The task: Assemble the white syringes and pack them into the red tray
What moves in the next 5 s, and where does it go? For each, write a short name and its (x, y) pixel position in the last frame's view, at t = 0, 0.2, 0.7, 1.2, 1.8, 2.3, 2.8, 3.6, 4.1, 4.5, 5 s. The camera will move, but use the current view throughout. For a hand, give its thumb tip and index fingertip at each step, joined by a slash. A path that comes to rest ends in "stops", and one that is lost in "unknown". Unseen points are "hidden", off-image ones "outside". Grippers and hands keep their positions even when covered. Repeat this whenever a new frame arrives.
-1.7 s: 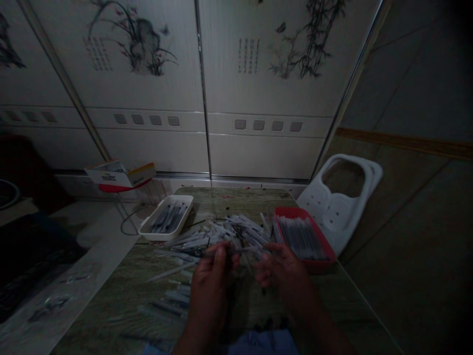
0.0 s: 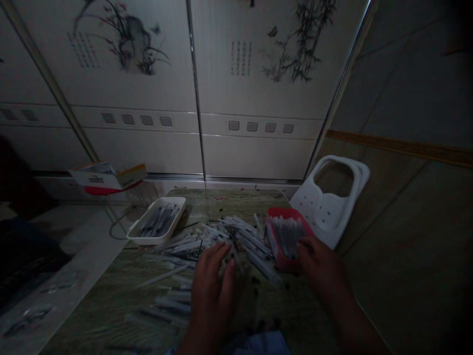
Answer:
translucent white syringe barrel: hidden (237, 261) (237, 261) (236, 259) (226, 266) (210, 259) (210, 260) (226, 263) (221, 258) (206, 258) (210, 259)
thin dark rod: hidden hidden hidden hidden hidden hidden hidden (252, 277) (250, 260) (252, 270) (249, 273)
left hand: (233, 265)/(234, 247) (222, 257)/(223, 245) (204, 250)/(201, 244) (206, 250)/(203, 245) (222, 252)/(223, 251) (212, 249)/(212, 252) (212, 249)/(212, 253) (237, 262)/(241, 265) (221, 254)/(222, 252) (202, 252)/(204, 252) (207, 254)/(211, 254)
right hand: (301, 245)/(297, 245) (302, 244)/(297, 243) (256, 269)/(253, 270) (245, 278)/(249, 282) (245, 277)/(243, 278) (279, 283)/(278, 288) (277, 287)/(276, 290) (262, 285)/(263, 292) (265, 265)/(270, 280) (275, 277)/(284, 289) (273, 280)/(282, 290)

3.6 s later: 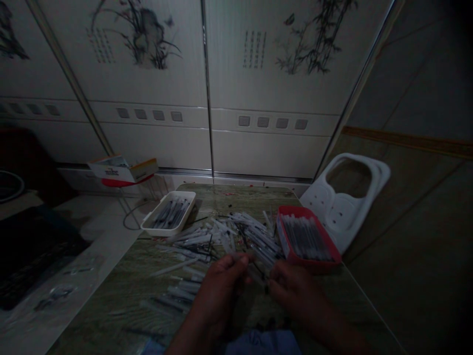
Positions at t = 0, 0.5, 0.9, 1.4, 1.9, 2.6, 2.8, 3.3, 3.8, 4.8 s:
translucent white syringe barrel: (238, 258) (232, 253) (217, 251) (220, 253) (239, 258) (242, 255) (242, 256) (240, 254) (235, 254) (235, 254)
thin dark rod: (262, 273) (262, 257) (264, 266) (261, 269) (261, 265) hidden hidden hidden hidden hidden
left hand: (249, 258)/(252, 261) (232, 249)/(233, 247) (213, 246)/(215, 246) (218, 248)/(221, 248) (231, 252)/(233, 252) (233, 251)/(235, 251) (234, 251)/(237, 251) (232, 250)/(235, 251) stops
right hand: (273, 282)/(274, 289) (278, 262)/(282, 278) (288, 275)/(297, 288) (286, 279)/(296, 289) (280, 270)/(286, 284) (283, 258)/(286, 275) (282, 258)/(286, 275) (279, 266)/(278, 273) (270, 278)/(268, 284) (275, 286)/(272, 290)

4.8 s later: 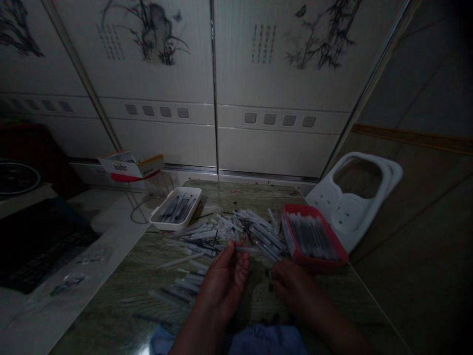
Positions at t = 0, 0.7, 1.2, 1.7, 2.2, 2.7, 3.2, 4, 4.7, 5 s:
translucent white syringe barrel: (241, 249) (248, 252) (249, 252) (248, 253) (250, 253) (253, 253) stops
left hand: (234, 245)/(238, 246) (237, 245)/(240, 246) (239, 246)/(242, 247) (241, 247)/(245, 248) (244, 247)/(246, 248) (246, 247)/(248, 247) (248, 248)/(249, 247) (249, 250)/(252, 246) stops
right hand: (280, 283)/(277, 286) (273, 259)/(273, 259) (270, 258)/(272, 260) (269, 258)/(271, 261) (271, 258)/(269, 262) (277, 252)/(273, 269) (278, 254)/(276, 271) stops

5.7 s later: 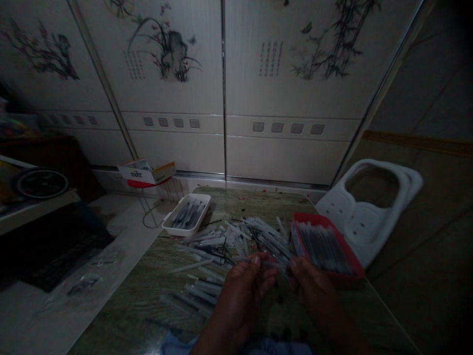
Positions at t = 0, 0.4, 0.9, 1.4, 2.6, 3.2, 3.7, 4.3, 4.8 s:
translucent white syringe barrel: (269, 264) (273, 266) (272, 265) (274, 255) (280, 255) (294, 260) (291, 261) (272, 262) (262, 265)
small translucent cap: hidden hidden hidden hidden hidden (259, 265) (261, 268) (253, 255) (248, 252)
left hand: (260, 258)/(266, 257) (264, 261)/(272, 259) (262, 258)/(268, 258) (263, 261)/(261, 250) (257, 281)/(262, 280) (260, 267)/(260, 269) (263, 269)/(263, 270) (254, 255)/(252, 248) (249, 252)/(246, 246)
right hand: (293, 261)/(291, 280) (294, 262)/(292, 281) (293, 263)/(294, 287) (303, 255)/(297, 273) (308, 254)/(306, 268) (324, 252)/(327, 272) (322, 252)/(323, 272) (291, 272)/(285, 269) (274, 283)/(263, 274)

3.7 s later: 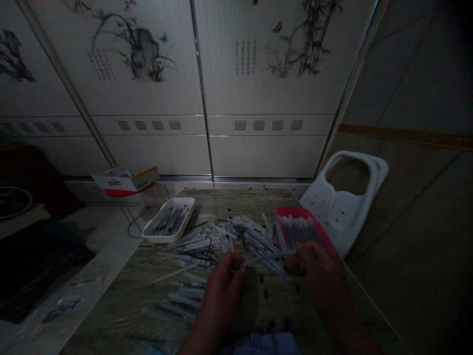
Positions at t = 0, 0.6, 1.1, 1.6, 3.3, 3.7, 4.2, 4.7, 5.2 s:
translucent white syringe barrel: (271, 256) (253, 259) (243, 264) (245, 266) (313, 233) hidden hidden hidden hidden
small translucent cap: (243, 266) (235, 255) (230, 252) hidden hidden hidden hidden hidden hidden
left hand: (245, 268)/(245, 269) (234, 255)/(234, 248) (230, 252)/(229, 247) (232, 253)/(232, 247) (236, 253)/(236, 248) (237, 253)/(237, 249) (238, 253)/(238, 249) (241, 253)/(240, 251) (237, 253)/(237, 251)
right hand: (298, 244)/(300, 263) (270, 266)/(266, 265) (253, 280)/(244, 272) (256, 280)/(245, 278) (319, 236)/(319, 239) unknown

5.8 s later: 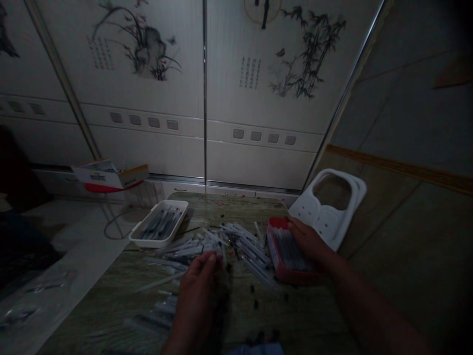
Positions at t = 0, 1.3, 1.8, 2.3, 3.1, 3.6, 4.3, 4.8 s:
translucent white syringe barrel: hidden hidden hidden (167, 259) (176, 256) (165, 266) (180, 264) (182, 264)
thin dark rod: hidden hidden hidden hidden hidden (192, 257) (230, 248) (223, 253)
left hand: (216, 256)/(216, 255) (135, 263)/(127, 260) (140, 264)/(136, 260) (161, 257)/(163, 255) (177, 256)/(179, 255) (165, 259)/(164, 257) (180, 266)/(173, 261) (185, 265)/(177, 263)
right hand: (290, 224)/(284, 217) (216, 294)/(214, 297) (209, 290)/(208, 291) (214, 293)/(213, 293) (215, 249)/(215, 254) (200, 257)/(205, 262) (222, 249)/(229, 250) (213, 254)/(220, 254)

